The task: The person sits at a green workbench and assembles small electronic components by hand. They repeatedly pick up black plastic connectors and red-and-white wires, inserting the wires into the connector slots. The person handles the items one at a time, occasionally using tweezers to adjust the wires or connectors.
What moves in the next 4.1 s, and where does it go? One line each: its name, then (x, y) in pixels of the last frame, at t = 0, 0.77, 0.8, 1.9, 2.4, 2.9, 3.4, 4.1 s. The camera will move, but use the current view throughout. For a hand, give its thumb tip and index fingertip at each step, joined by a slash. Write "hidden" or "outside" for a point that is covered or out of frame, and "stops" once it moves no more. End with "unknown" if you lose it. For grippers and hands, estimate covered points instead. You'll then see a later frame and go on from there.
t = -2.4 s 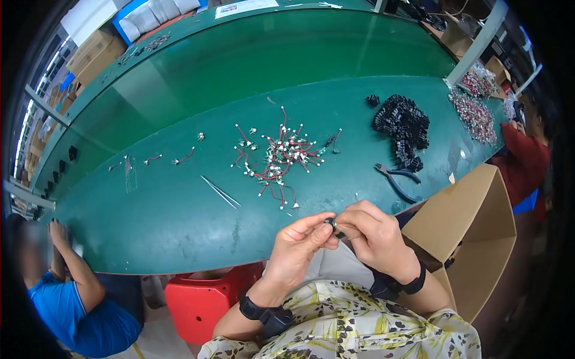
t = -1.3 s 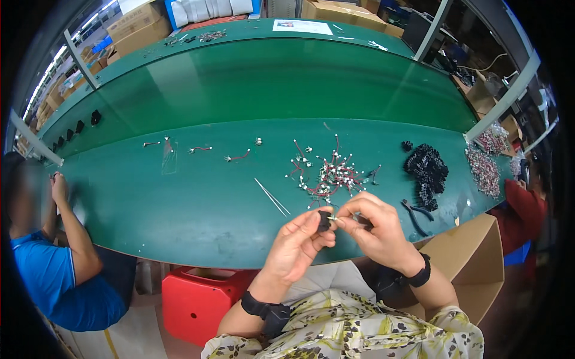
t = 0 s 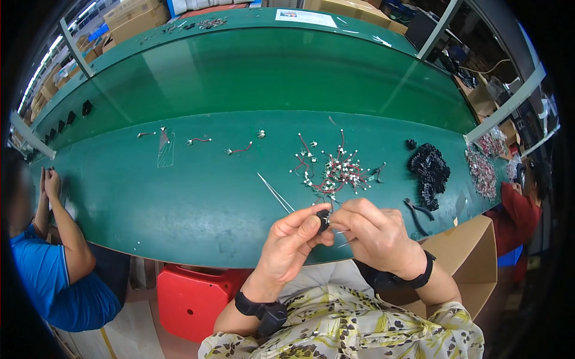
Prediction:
black plastic connector: (323, 220) (327, 220) (328, 220) (325, 212) (325, 206) (325, 199) (289, 199) (248, 197)
red wire with white plug and small board: (331, 222) (339, 214) (340, 214) (334, 218) (335, 220) (340, 216) hidden hidden
metal tweezers: (344, 239) (368, 213) (368, 213) hidden (342, 235) (344, 223) (335, 205) (339, 119)
left hand: (311, 219)/(326, 204) (312, 213)/(335, 207) (312, 213)/(335, 206) (321, 220)/(326, 202) (324, 214)/(327, 197) (325, 205)/(330, 191) (239, 185)/(243, 174) (247, 205)/(248, 189)
right hand: (345, 225)/(339, 216) (347, 218)/(347, 211) (347, 218)/(347, 210) (342, 219)/(340, 212) (340, 215)/(338, 208) (344, 210)/(336, 199) (336, 218)/(339, 218) (327, 132)/(325, 132)

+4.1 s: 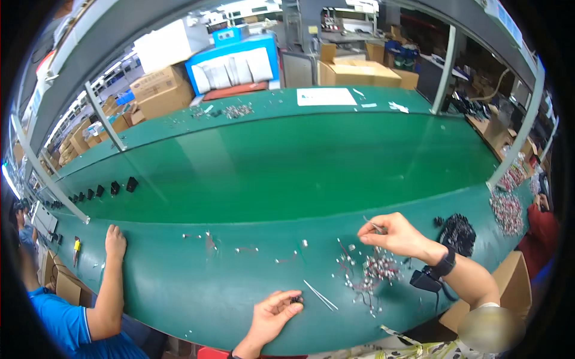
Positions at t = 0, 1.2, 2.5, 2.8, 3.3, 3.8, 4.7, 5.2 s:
black plastic connector: (297, 300) (387, 320) (407, 328) (403, 330) (402, 329) (405, 330) (400, 326) (413, 330)
red wire with white plug and small board: hidden (403, 301) (417, 329) (415, 336) (412, 333) (414, 335) (407, 326) (416, 334)
metal tweezers: (375, 225) (421, 289) (436, 336) (432, 340) (431, 336) (432, 339) (428, 334) (438, 331)
left hand: (297, 306)/(298, 292) (386, 328)/(389, 312) (404, 337)/(409, 318) (405, 339)/(407, 322) (399, 336)/(405, 322) (406, 337)/(409, 321) (401, 332)/(405, 318) (404, 334)/(407, 314)
right hand: (365, 240)/(363, 238) (407, 294)/(403, 294) (417, 332)/(421, 324) (416, 332)/(419, 327) (412, 333)/(415, 327) (414, 334)/(416, 330) (412, 328)/(413, 322) (418, 337)/(421, 321)

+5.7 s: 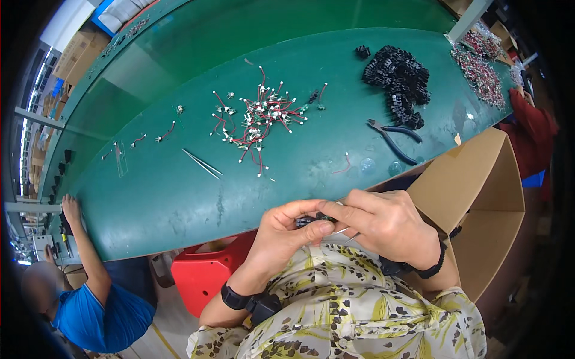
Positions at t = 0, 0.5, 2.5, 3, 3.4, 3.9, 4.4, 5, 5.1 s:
black plastic connector: (323, 216) (312, 218) (319, 198) (313, 211) (234, 198) (120, 190) stops
red wire with white plug and small board: (327, 217) (318, 222) hidden hidden hidden (115, 183) stops
black plastic connector: (304, 221) (293, 222) hidden hidden hidden (279, 198) (292, 190) (317, 198) (323, 200)
red wire with white plug and small board: (321, 96) (321, 96) (321, 96) (321, 96) (321, 96) (321, 96) (325, 93) (360, 172) (360, 182)
metal tweezers: (349, 233) (330, 222) (333, 196) (325, 211) (323, 211) (354, 121) (338, 99) (363, 154) (368, 167)
left hand: (327, 226)/(329, 204) (313, 229)/(315, 206) (320, 205)/(320, 187) (315, 219)/(313, 202) (235, 205)/(229, 194) (280, 204)/(290, 178) (287, 198)/(296, 173) (304, 204)/(311, 183) (313, 208)/(316, 186)
right hand: (345, 226)/(330, 204) (345, 228)/(333, 210) (336, 204)/(331, 191) (328, 216)/(322, 204) (311, 221)/(307, 206) (336, 126)/(341, 116) (332, 103)/(339, 100) (361, 183)/(357, 182) (361, 190)/(357, 189)

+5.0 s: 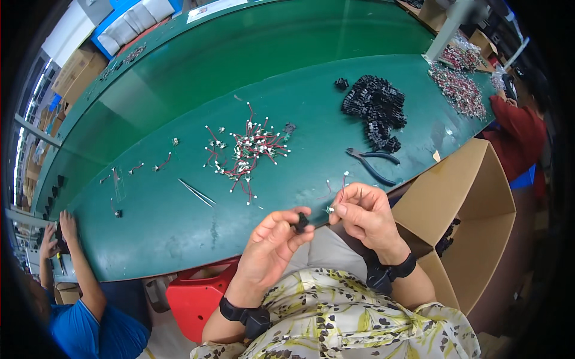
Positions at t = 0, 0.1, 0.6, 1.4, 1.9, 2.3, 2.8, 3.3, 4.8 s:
black plastic connector: (301, 222) (307, 223) (291, 226) (293, 222) (300, 218) (298, 224) (311, 217) (316, 220) (314, 214)
red wire with white plug and small board: (339, 197) (339, 205) (326, 223) (336, 202) (330, 214) (340, 208) (340, 212) (339, 212) (344, 214)
metal tweezers: (341, 180) (346, 191) (348, 226) (360, 208) (354, 215) (363, 212) (365, 217) (356, 216) hidden
left hand: (289, 227)/(295, 208) (298, 231)/(300, 211) (309, 235)/(299, 212) (310, 231)/(301, 210) (316, 224)/(305, 201) (316, 230)/(310, 205) (306, 220)/(313, 201) (304, 225)/(312, 209) (311, 226)/(308, 202)
right hand: (340, 206)/(337, 205) (340, 212)/(337, 211) (332, 219)/(327, 224) (340, 203)/(334, 206) (330, 218)/(326, 211) (343, 210)/(334, 212) (342, 214)/(335, 214) (333, 219)/(328, 216) (333, 221)/(335, 213)

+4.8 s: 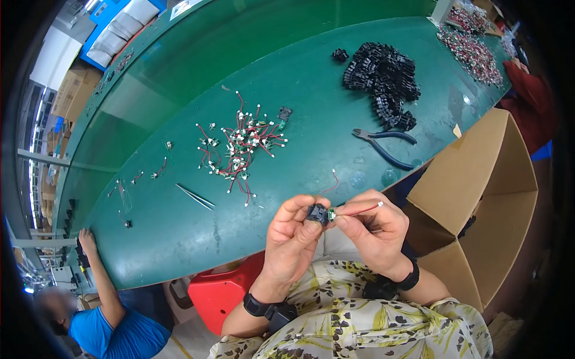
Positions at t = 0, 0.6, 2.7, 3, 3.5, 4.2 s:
black plastic connector: (317, 214) (324, 212) (313, 229) (314, 229) (313, 225) (306, 219)
red wire with white plug and small board: (350, 213) (351, 205) (328, 244) (327, 251) (324, 235) (320, 230)
black plastic connector: hidden hidden (295, 240) (296, 239) (300, 233) (291, 228)
metal tweezers: hidden hidden (361, 228) (333, 234) (332, 232) (348, 224)
left hand: (315, 227)/(310, 199) (326, 226)/(319, 206) (316, 240)/(321, 219) (313, 240)/(318, 218) (317, 237)/(317, 216) (311, 230)/(310, 211)
right hand: (339, 221)/(341, 212) (341, 214)/(342, 205) (346, 247)/(340, 221) (343, 240)/(337, 227) (338, 234)/(332, 221) (340, 229)/(337, 214)

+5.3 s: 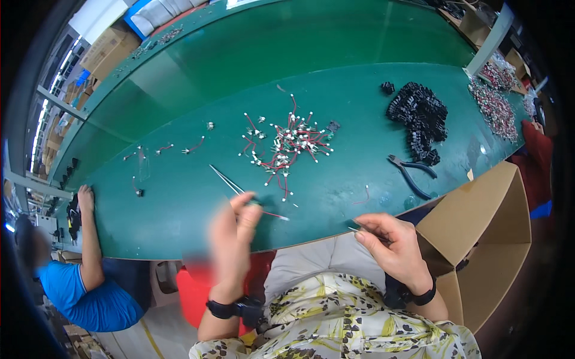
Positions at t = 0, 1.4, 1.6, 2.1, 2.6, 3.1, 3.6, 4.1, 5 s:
black plastic connector: (251, 201) (155, 165) stops
red wire with white plug and small board: (269, 213) (152, 176) stops
black plastic connector: hidden (328, 216) (323, 219) (323, 194) (328, 201) (336, 219) (332, 211) (337, 222) (346, 211)
red wire with white plug and small board: hidden (321, 140) (321, 140) (338, 138) (346, 205) (357, 212) (359, 210) (361, 217) (359, 216)
metal tweezers: (368, 232) (363, 191) (348, 136) (367, 145) (371, 208) (386, 206) (389, 209) (391, 214) (385, 226)
left hand: (253, 209)/(249, 194) (319, 216)/(326, 194) (316, 221)/(324, 204) (325, 199)/(329, 187) (334, 205)/(337, 193) (348, 221)/(348, 206) (341, 217)/(340, 200) (346, 226)/(344, 209) (341, 217)/(351, 201)
right hand: (359, 236)/(360, 222) (349, 206)/(339, 191) (342, 143)/(339, 131) (352, 147)/(355, 145) (348, 215)/(346, 196) (360, 215)/(357, 204) (363, 213)/(357, 207) (364, 220)/(359, 213) (358, 221)/(360, 213)

